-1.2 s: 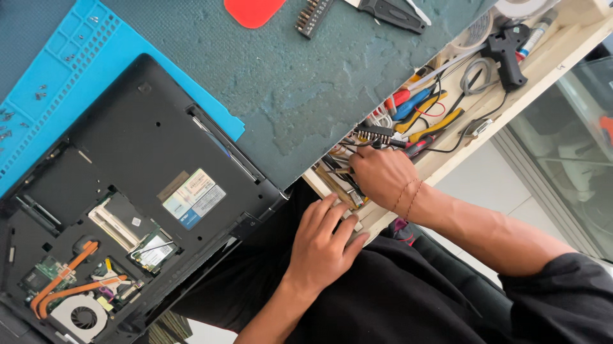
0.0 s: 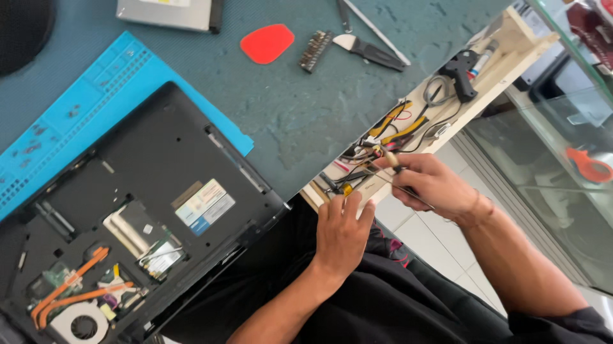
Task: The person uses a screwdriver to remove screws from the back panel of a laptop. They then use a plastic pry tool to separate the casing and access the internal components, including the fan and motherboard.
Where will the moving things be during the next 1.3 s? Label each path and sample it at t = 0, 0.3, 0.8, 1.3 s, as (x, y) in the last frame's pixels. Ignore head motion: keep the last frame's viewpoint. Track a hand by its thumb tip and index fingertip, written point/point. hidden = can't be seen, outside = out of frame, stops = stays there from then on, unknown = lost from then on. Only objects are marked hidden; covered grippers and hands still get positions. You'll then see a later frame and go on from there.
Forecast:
wooden tool drawer: (439, 124) (428, 122) (387, 123) hidden
metal tweezers and small tool bunch: (402, 182) (411, 186) (418, 177) (381, 209)
left hand: (369, 205)/(368, 207) (352, 195)/(355, 200) (331, 178)/(339, 188) (322, 175)/(326, 167)
right hand: (396, 182)/(377, 177) (407, 188)/(388, 175) (410, 193)/(402, 170) (375, 221)/(366, 209)

